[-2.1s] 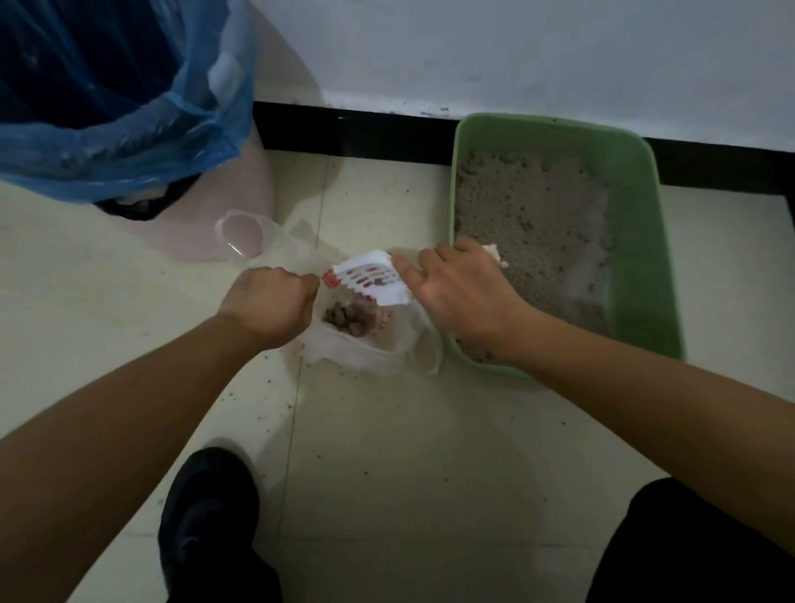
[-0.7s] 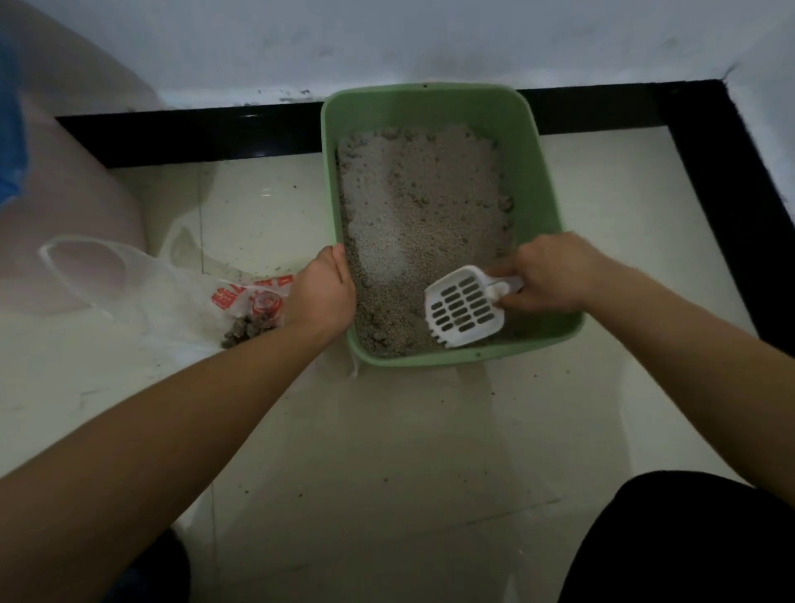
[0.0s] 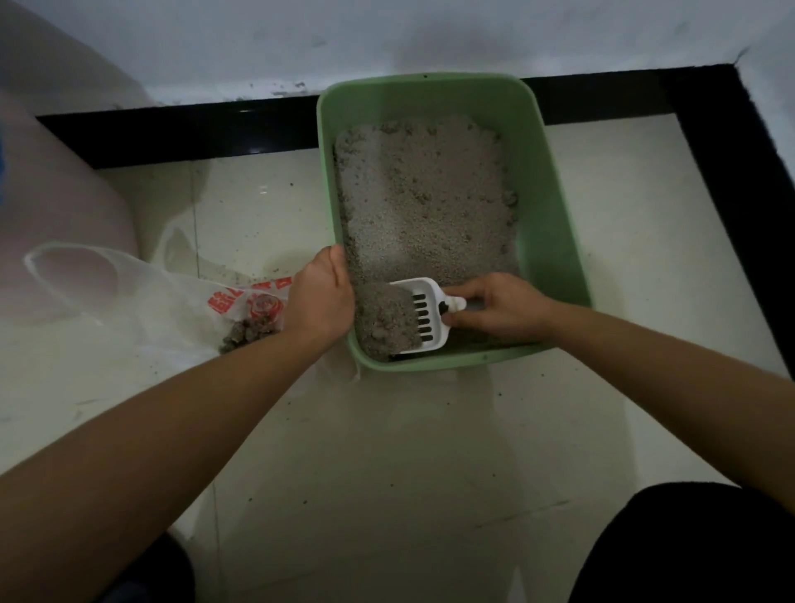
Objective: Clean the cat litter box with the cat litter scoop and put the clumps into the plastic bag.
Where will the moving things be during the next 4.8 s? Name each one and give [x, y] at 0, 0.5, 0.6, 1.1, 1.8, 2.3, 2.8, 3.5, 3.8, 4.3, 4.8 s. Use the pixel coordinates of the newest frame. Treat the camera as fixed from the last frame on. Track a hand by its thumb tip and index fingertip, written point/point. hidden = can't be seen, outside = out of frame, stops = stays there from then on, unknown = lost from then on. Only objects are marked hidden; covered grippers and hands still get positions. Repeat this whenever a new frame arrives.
white slotted litter scoop: [419, 315] [407, 312] [410, 305] [408, 312] [404, 292] [279, 232] [273, 260] [432, 286] [512, 292] [446, 307] [416, 310]
clear plastic bag with red print: [224, 318] [224, 318] [224, 318] [224, 318] [224, 318] [233, 336] [233, 335] [218, 321] stops
left hand: [335, 243]/[341, 274] [332, 244]/[340, 271] [334, 243]/[343, 272] [334, 243]/[340, 272] [322, 240]/[332, 275] [182, 368]/[167, 364] [210, 350]/[192, 358] [325, 234]/[331, 260] [332, 241]/[330, 265] [338, 245]/[343, 273] [336, 246]/[341, 275]
right hand: [441, 317]/[425, 300] [439, 308]/[423, 286] [443, 301]/[429, 278] [445, 306]/[430, 283] [444, 290]/[428, 266] [323, 226]/[324, 208] [324, 261]/[308, 221] [463, 279]/[446, 252] [538, 277]/[550, 271] [461, 295]/[472, 296] [440, 305]/[430, 287]

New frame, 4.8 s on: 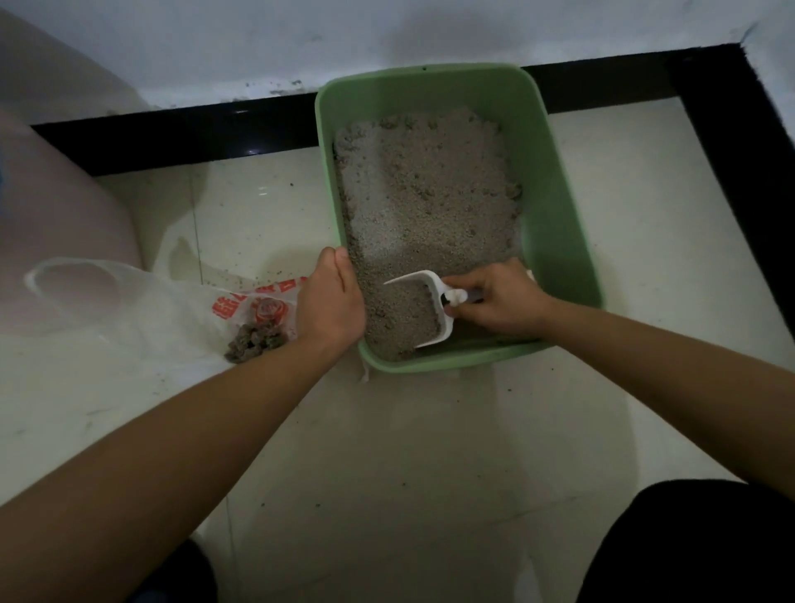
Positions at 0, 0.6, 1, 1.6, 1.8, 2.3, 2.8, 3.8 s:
white slotted litter scoop: [422, 308] [419, 314] [430, 295] [439, 299] [437, 310] [415, 304] [266, 276] [521, 285]
clear plastic bag with red print: [226, 326] [226, 326] [226, 326] [226, 326] [226, 326] [226, 326] [256, 341] [215, 327]
left hand: [339, 247]/[345, 276] [341, 247]/[345, 274] [338, 247]/[344, 275] [339, 246]/[343, 273] [340, 246]/[341, 275] [275, 348]/[267, 337] [243, 398]/[238, 389] [341, 285]/[342, 282]
right hand: [447, 303]/[436, 285] [451, 313]/[436, 289] [473, 305]/[460, 276] [487, 316]/[471, 286] [485, 318]/[466, 290] [461, 311]/[445, 284] [315, 271]/[307, 248] [539, 247]/[538, 241]

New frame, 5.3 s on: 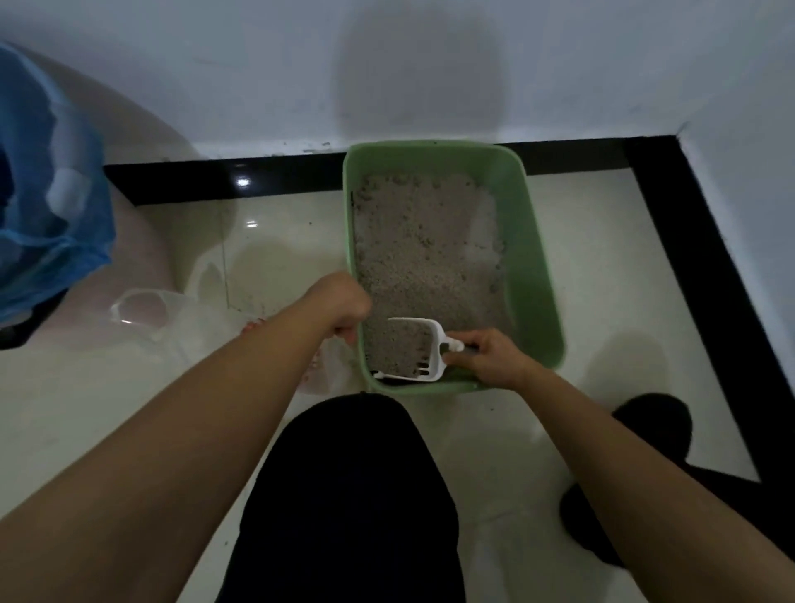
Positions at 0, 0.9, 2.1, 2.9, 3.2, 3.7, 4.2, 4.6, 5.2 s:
white slotted litter scoop: [415, 348] [450, 317] [488, 231] [488, 211] [479, 227] [462, 247] [456, 249] [457, 251] [455, 237]
left hand: [352, 321]/[346, 328] [367, 291]/[361, 315] [359, 292]/[357, 312] [367, 288]/[366, 310] [367, 288]/[367, 309] [365, 288]/[366, 310] [366, 289]/[367, 310] [366, 289]/[367, 310] [354, 286]/[350, 313]
right hand: [440, 361]/[431, 338] [482, 320]/[478, 310] [494, 245]/[492, 260] [492, 234]/[487, 238] [493, 261]/[489, 251] [485, 277]/[484, 263] [482, 277]/[477, 266] [484, 284]/[478, 275] [482, 266]/[475, 253]

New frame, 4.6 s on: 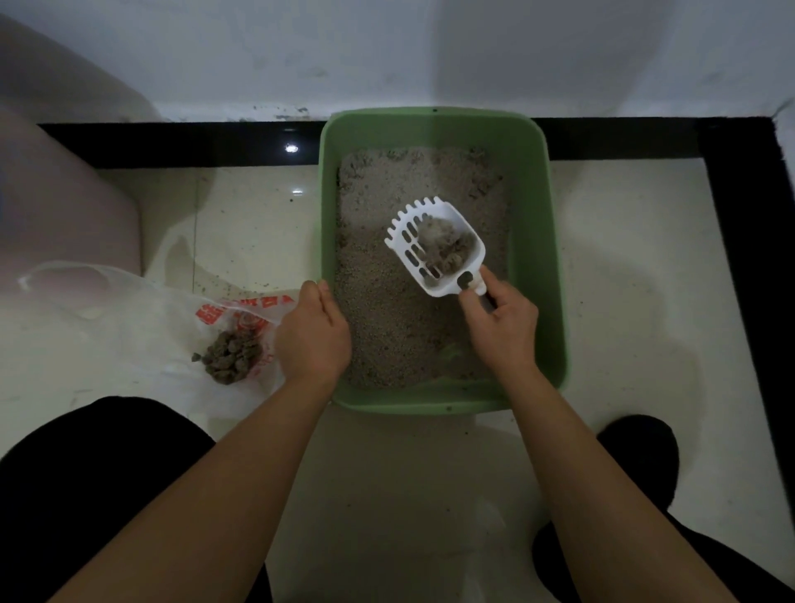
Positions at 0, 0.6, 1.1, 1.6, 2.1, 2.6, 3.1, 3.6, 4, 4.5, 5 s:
white slotted litter scoop: [439, 249] [423, 233] [238, 332] [252, 267] [362, 202] [501, 200] [493, 167] [530, 188] [517, 176] [499, 190] [489, 195]
clear plastic bag with red print: [207, 342] [207, 342] [223, 349] [225, 287] [255, 270] [216, 267] stops
left hand: [320, 284]/[320, 308] [302, 280]/[302, 309] [147, 305]/[152, 263] [134, 233]/[147, 223] [218, 205]/[195, 166] [342, 266]/[306, 211] [338, 270]/[307, 209] stops
right hand: [466, 292]/[461, 280] [452, 273]/[448, 255] [275, 345]/[282, 312] [298, 285]/[289, 248] [384, 249]/[388, 240] [521, 214]/[537, 217] [541, 188]/[540, 184] [542, 231]/[547, 222] [518, 222]/[529, 209] [494, 212]/[485, 230] [497, 208]/[489, 235]

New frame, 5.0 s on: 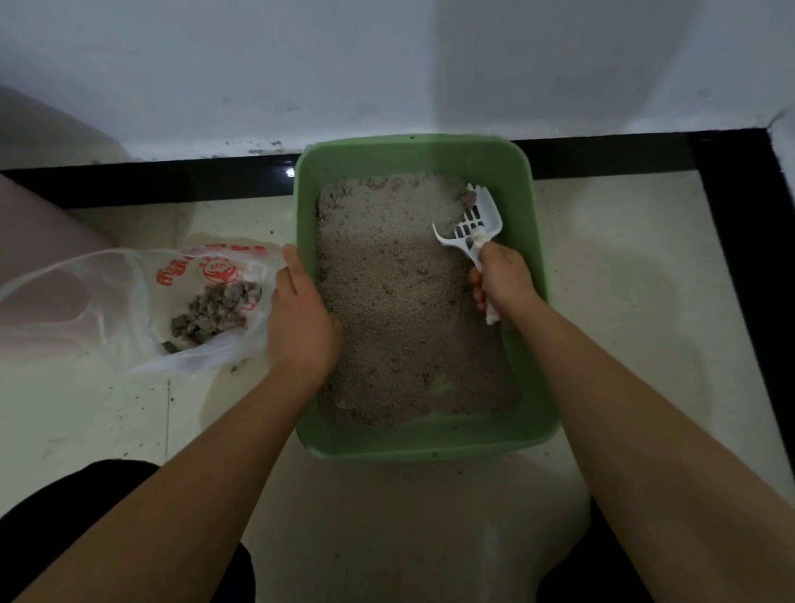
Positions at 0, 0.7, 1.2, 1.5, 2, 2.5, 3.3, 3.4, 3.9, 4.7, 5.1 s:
white slotted litter scoop: [472, 223] [435, 220] [436, 209] [442, 225] [397, 250] [363, 244] [354, 215] [434, 240] [492, 316] [482, 283] [440, 275]
left hand: [320, 312]/[283, 245] [320, 310]/[286, 243] [316, 308]/[285, 243] [310, 299]/[282, 244] [294, 343]/[300, 336] [247, 381]/[234, 341] [274, 314]/[272, 324] [308, 314]/[297, 324] [307, 347]/[286, 315] [306, 336]/[291, 321] [306, 334]/[297, 327]
right hand: [481, 236]/[475, 263] [468, 246]/[460, 253] [465, 256]/[453, 266] [473, 276]/[461, 287] [431, 300]/[424, 309] [404, 293]/[401, 315] [391, 273]/[397, 236] [458, 296]/[475, 245] [509, 328]/[527, 326] [513, 298]/[516, 282] [446, 286]/[461, 280]

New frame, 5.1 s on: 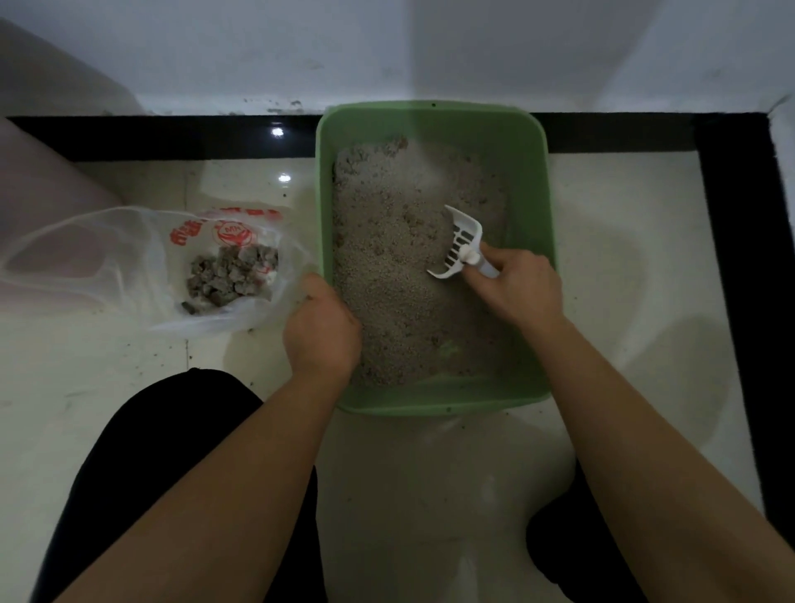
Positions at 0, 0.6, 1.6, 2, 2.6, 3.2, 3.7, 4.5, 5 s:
white slotted litter scoop: [456, 245] [418, 227] [454, 256] [449, 262] [430, 265] [384, 242] [422, 251] [385, 244] [232, 248]
clear plastic bag with red print: [206, 269] [206, 269] [206, 269] [206, 269] [206, 269] [206, 269] [206, 269] [202, 271] [192, 276]
left hand: [328, 298]/[318, 291] [329, 295]/[318, 289] [328, 299]/[312, 285] [334, 304]/[316, 287] [335, 328]/[327, 314] [337, 328]/[338, 310] [333, 331]/[338, 316] [245, 347]/[215, 309] [232, 363]/[234, 331]
right hand: [462, 255]/[474, 250] [425, 243]/[435, 229] [477, 305]/[495, 276] [480, 308]/[498, 280] [453, 279]/[463, 264] [402, 260]/[409, 262] [447, 298]/[464, 271] [418, 286]/[440, 254] [308, 279]/[264, 225]

